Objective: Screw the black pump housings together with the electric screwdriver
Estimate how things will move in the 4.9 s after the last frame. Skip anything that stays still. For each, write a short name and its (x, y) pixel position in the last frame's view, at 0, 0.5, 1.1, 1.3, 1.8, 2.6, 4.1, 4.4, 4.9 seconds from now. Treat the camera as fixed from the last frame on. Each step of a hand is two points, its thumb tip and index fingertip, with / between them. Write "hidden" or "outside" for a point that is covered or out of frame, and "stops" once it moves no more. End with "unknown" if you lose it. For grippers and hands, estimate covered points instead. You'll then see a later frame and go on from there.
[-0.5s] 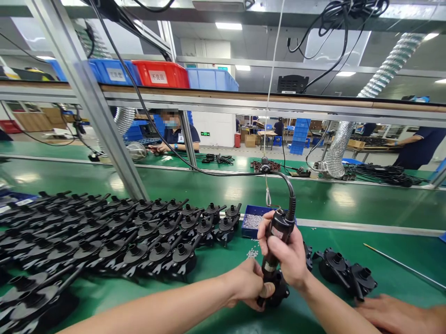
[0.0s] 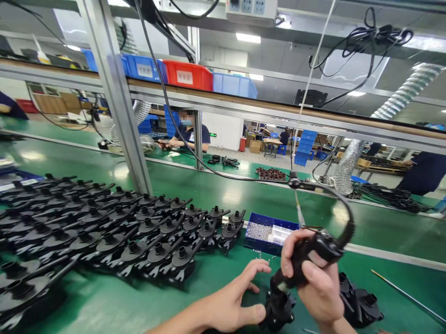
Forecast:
black electric screwdriver: (308, 260) (310, 248) (315, 245) (314, 244) (309, 246) (305, 257) (316, 243) (303, 247) (299, 250)
black pump housing: (278, 311) (267, 317) (263, 305) (263, 302) (261, 292) (259, 300) (250, 292) (257, 289) (265, 291)
left hand: (271, 332)/(274, 276) outside/(283, 300) (267, 318)/(272, 305) (271, 333)/(277, 302) (263, 315)/(276, 276) outside/(277, 289) (264, 327)/(272, 282) (265, 330)/(275, 283) (265, 321)/(277, 285)
right hand: (303, 258)/(298, 239) (302, 238)/(302, 226) (311, 234)/(309, 222) (309, 234)/(308, 222) (303, 235)/(302, 223) (321, 247)/(305, 233) (336, 243)/(313, 218) (321, 242)/(297, 226) (284, 241)/(287, 237)

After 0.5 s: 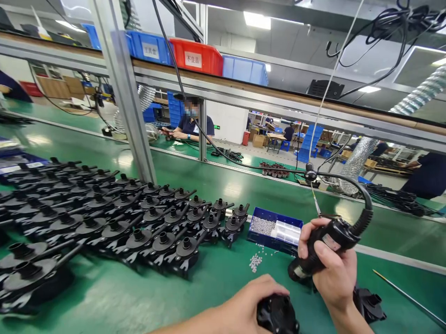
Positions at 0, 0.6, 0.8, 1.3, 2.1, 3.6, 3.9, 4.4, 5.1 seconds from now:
black electric screwdriver: (323, 248) (328, 245) (327, 244) (321, 245) (319, 256) (329, 243) (315, 246) (310, 248) (332, 254)
black pump housing: (277, 315) (275, 304) (275, 301) (271, 289) (269, 297) (259, 289) (266, 286) (275, 288) (280, 293)
left hand: outside/(286, 295) (272, 312)/(275, 298) (276, 328)/(280, 297) (266, 308)/(280, 271) outside/(281, 284) (267, 319)/(276, 277) (268, 323)/(279, 278) (267, 314)/(281, 280) (274, 317)/(288, 279)
right hand: (315, 237)/(315, 224) (324, 233)/(322, 221) (322, 233)/(321, 221) (315, 233)/(314, 221) (337, 248)/(319, 232) (352, 244)/(326, 216) (336, 243)/(309, 224) (294, 238)/(297, 234) (313, 241)/(320, 234)

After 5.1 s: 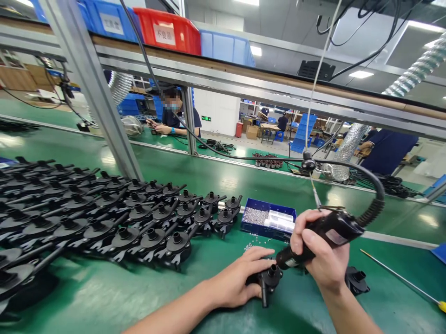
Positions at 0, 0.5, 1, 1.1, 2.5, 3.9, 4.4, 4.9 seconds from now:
black electric screwdriver: (319, 238) (305, 242) (306, 240) (307, 240) (294, 244) (316, 238) (302, 238) (301, 240)
black pump housing: (268, 279) (266, 277) (266, 277) (266, 277) (281, 290) stops
left hand: (267, 299)/(280, 264) (237, 247)/(250, 247) (239, 251)/(245, 256) (245, 259)/(247, 265) (267, 296)/(262, 274) (262, 267)/(253, 275) unknown
right hand: (301, 228)/(307, 220) (290, 231)/(295, 225) (289, 233)/(295, 225) (288, 233)/(294, 225) (276, 229)/(279, 224) (296, 224)/(297, 218) (283, 226)/(286, 220) (281, 228)/(284, 222)

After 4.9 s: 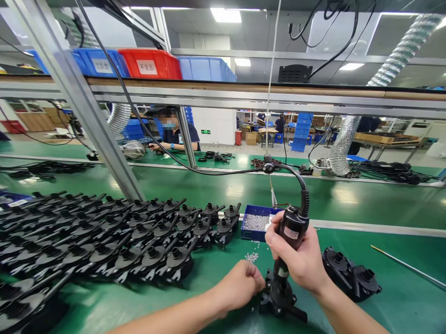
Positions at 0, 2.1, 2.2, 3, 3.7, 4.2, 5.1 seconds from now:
black electric screwdriver: (288, 242) (286, 244) (285, 242) (301, 244) (289, 244) (289, 246) (280, 245)
black pump housing: (280, 297) (285, 296) (277, 286) (277, 295) (277, 295) (279, 299) (282, 299)
left hand: (260, 286)/(258, 289) (283, 295)/(269, 285) (274, 268)/(264, 272) (249, 294)/(251, 305) (268, 284)/(262, 287) (283, 294)/(264, 289) (287, 298)/(268, 283)
right hand: (267, 232)/(271, 225) (267, 244)/(270, 233) (264, 236)/(270, 231) (277, 232)/(282, 228) (267, 232)/(272, 233) (268, 234)/(272, 233) (263, 231)/(268, 224)

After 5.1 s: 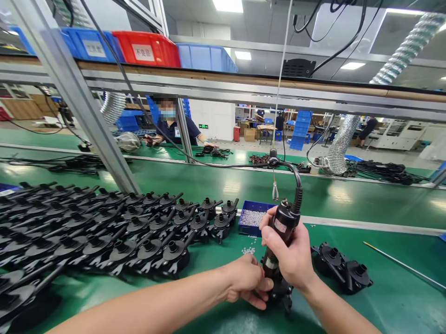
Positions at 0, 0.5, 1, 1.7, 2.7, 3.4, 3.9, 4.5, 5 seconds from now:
black electric screwdriver: (279, 239) (278, 237) (281, 239) (279, 237) (273, 242) (279, 237) (300, 221) (289, 224) (288, 224)
black pump housing: (279, 291) (279, 289) (275, 285) (268, 279) (263, 283) (264, 278) (264, 268) stops
right hand: (262, 225)/(267, 218) (259, 231)/(264, 222) (263, 228)/(267, 217) (260, 236)/(263, 232) (250, 237)/(254, 238) (255, 229)/(263, 232) (285, 211)/(288, 211) (270, 217)/(275, 220) (270, 214)/(276, 219)

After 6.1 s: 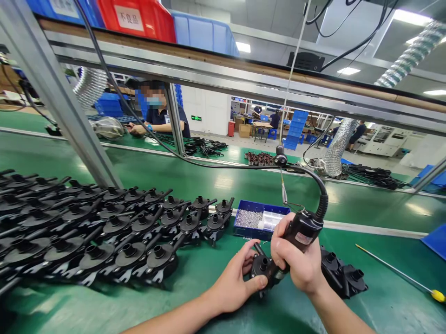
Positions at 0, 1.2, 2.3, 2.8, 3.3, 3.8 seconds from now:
black electric screwdriver: (293, 244) (294, 245) (293, 242) (292, 254) (288, 259) (304, 242)
black pump housing: (263, 272) (273, 295) (272, 296) (272, 297) (270, 297) (272, 294)
left hand: (268, 280)/(262, 243) (285, 325)/(277, 260) (284, 324)/(282, 265) (281, 314)/(282, 268) (284, 316)/(281, 266) (284, 323)/(275, 265)
right hand: (273, 237)/(279, 239) (267, 242)/(273, 243) (276, 230)/(281, 233) (269, 272)/(275, 260) (263, 262)/(272, 262) (283, 229)/(290, 230)

